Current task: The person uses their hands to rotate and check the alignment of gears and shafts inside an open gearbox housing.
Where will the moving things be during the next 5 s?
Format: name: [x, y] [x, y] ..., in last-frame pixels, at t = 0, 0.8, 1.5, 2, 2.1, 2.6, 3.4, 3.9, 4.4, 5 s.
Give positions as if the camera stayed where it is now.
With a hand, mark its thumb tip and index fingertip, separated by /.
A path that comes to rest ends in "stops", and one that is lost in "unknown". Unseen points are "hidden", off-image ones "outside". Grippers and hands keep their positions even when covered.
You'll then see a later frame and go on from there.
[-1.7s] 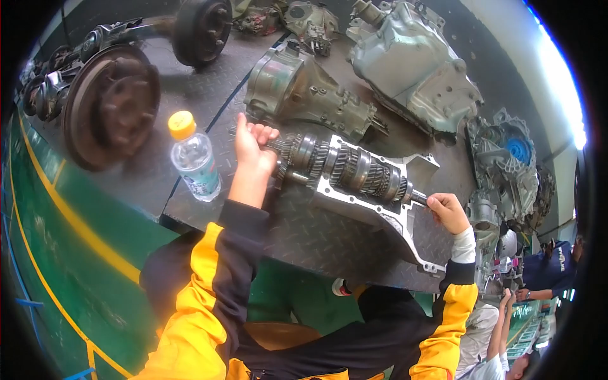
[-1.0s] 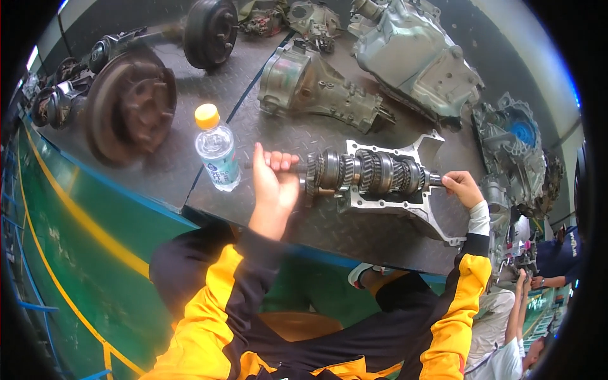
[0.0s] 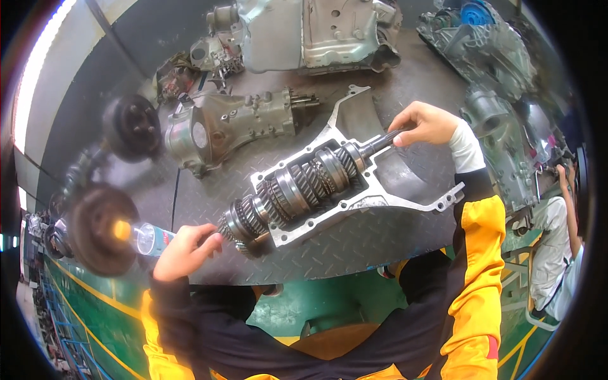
open gearbox housing with gears and shafts: [312, 186] [309, 188] [310, 212] [333, 224] [336, 226] [335, 219] [332, 224] stops
left hand: [222, 243]/[218, 238] [225, 240]/[217, 223] [238, 265]/[235, 257] [270, 304]/[275, 315] [278, 315]/[285, 317] [266, 315]/[278, 318] [272, 327]/[266, 310] stops
right hand: [394, 143]/[390, 137] [394, 137]/[395, 142] [412, 146]/[410, 125] [427, 191]/[435, 185] [425, 190]/[434, 181] [452, 205]/[458, 175] [421, 195]/[430, 167] [381, 222]/[374, 190] [368, 232]/[359, 198] [372, 219]/[345, 193]

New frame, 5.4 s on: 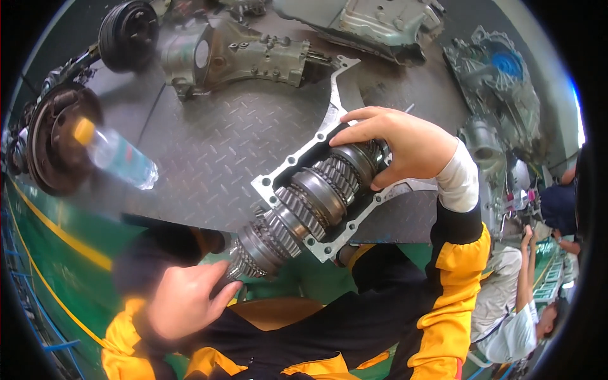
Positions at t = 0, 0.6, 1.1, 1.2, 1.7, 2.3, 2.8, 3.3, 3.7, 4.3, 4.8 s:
open gearbox housing with gears and shafts: [323, 192] [324, 194] [318, 203] [322, 201] [319, 201] [323, 197] [321, 195] [311, 186] [316, 179] [310, 180] [307, 181]
left hand: [236, 288]/[228, 269] [241, 289]/[232, 273] [245, 288]/[234, 273] [248, 289]/[238, 272] [244, 290]/[234, 274] [241, 290]/[232, 276] [237, 288]/[230, 269] [229, 276]/[224, 263] [222, 276]/[217, 254] [221, 271]/[220, 260] [211, 267]/[215, 270]
right hand: [379, 181]/[337, 141] [387, 187]/[342, 150] [349, 241]/[290, 174] [352, 231]/[298, 178] [348, 234]/[295, 182] [368, 222]/[334, 134] [347, 226]/[304, 179] [333, 221]/[298, 180] [314, 222]/[282, 179] [316, 217]/[298, 188] [317, 215]/[293, 182]

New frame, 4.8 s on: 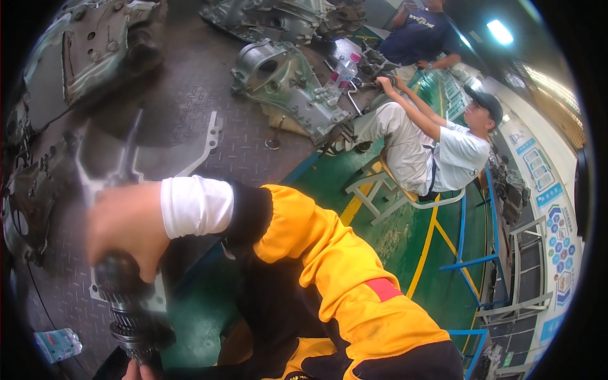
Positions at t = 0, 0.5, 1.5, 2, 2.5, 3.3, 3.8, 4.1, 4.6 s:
open gearbox housing with gears and shafts: [123, 253] [123, 252] [124, 260] [119, 226] [122, 234] [141, 238] [139, 245] [123, 253] [148, 243]
left hand: [146, 366]/[154, 364] [146, 365]/[157, 373] [149, 369]/[158, 373] [134, 366]/[141, 362] [126, 351]/[144, 362] [165, 364]/[163, 362] [149, 364]/[170, 370] [141, 370]/[162, 378] [190, 367]/[200, 365]
right hand: [143, 274]/[107, 271] [144, 275]/[104, 268] [146, 284]/[102, 284] [185, 301]/[139, 279] [294, 234]/[294, 224] [279, 252]/[273, 240] [284, 249]/[278, 232] [250, 172]/[243, 141] [199, 121]/[196, 119]

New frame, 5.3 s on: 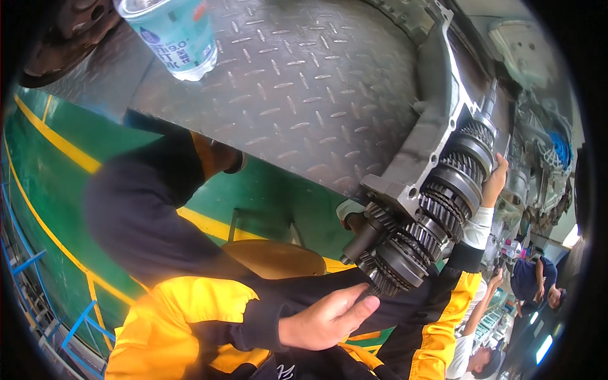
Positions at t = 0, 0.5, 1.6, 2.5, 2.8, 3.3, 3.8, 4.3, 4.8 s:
open gearbox housing with gears and shafts: [439, 185] [437, 180] [434, 177] [433, 178] [432, 178] [423, 174] stops
left hand: [375, 302]/[373, 309] [368, 295]/[363, 308] [350, 297]/[335, 293] [364, 246]/[387, 230] [373, 247]/[386, 228] [351, 231]/[369, 216] [353, 222]/[369, 215] [344, 260]/[377, 235] [344, 264]/[373, 236]
right hand: [497, 159]/[493, 151] [505, 164]/[517, 158] [417, 267]/[435, 261] [413, 264]/[433, 254] [412, 260]/[433, 252] [420, 267]/[434, 251] [412, 262]/[429, 254] [399, 279]/[416, 265] [395, 279]/[412, 263]

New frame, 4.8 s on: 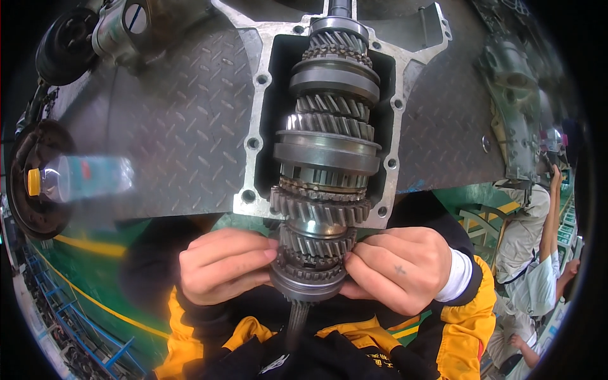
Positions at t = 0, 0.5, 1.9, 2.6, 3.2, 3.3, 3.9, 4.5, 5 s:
open gearbox housing with gears and shafts: [327, 141] [332, 137] [324, 157] [337, 140] [340, 134] [341, 134] [307, 145] [328, 140] [333, 139]
left hand: [279, 275]/[274, 244] [276, 270]/[275, 252] [275, 276]/[270, 235] [285, 275]/[276, 245] [297, 275]/[278, 263] [296, 278]/[277, 261] [286, 282]/[254, 256] [280, 266]/[271, 243] [286, 270]/[279, 243]
right hand: [348, 275]/[358, 253] [345, 276]/[353, 253] [339, 291]/[348, 258] [344, 274]/[359, 254] [344, 272]/[359, 265] [344, 271]/[359, 265] [344, 284]/[361, 269] [345, 272]/[356, 250] [348, 273]/[356, 250]

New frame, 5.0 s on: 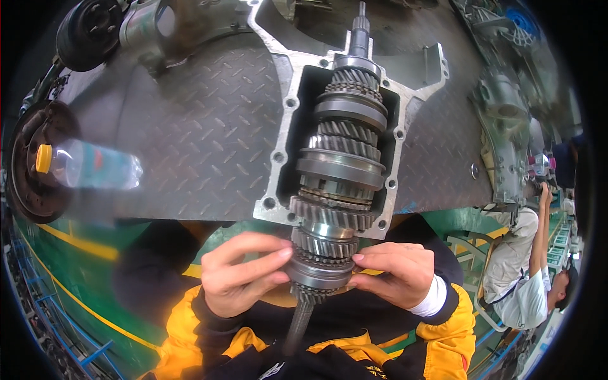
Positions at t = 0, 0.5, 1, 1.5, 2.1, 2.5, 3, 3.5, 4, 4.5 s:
open gearbox housing with gears and shafts: [342, 160] [345, 157] [345, 157] [334, 158] [259, 150] [259, 141] [229, 140] [240, 160] [267, 167] [301, 157]
left hand: [292, 276]/[290, 249] [294, 268]/[293, 244] [298, 273]/[298, 251] [283, 270]/[269, 241] [203, 320]/[184, 263] [260, 326]/[274, 325] [286, 343]/[266, 351] [303, 330]/[271, 352] [310, 323]/[271, 340] [309, 313]/[280, 328]
right hand: [348, 281]/[357, 259] [351, 275]/[362, 252] [352, 273]/[362, 250] [346, 277]/[358, 255] [378, 297]/[379, 280] [341, 327]/[340, 318] [349, 338]/[341, 324] [355, 336]/[347, 321] [347, 332]/[345, 313] [345, 317]/[347, 300]

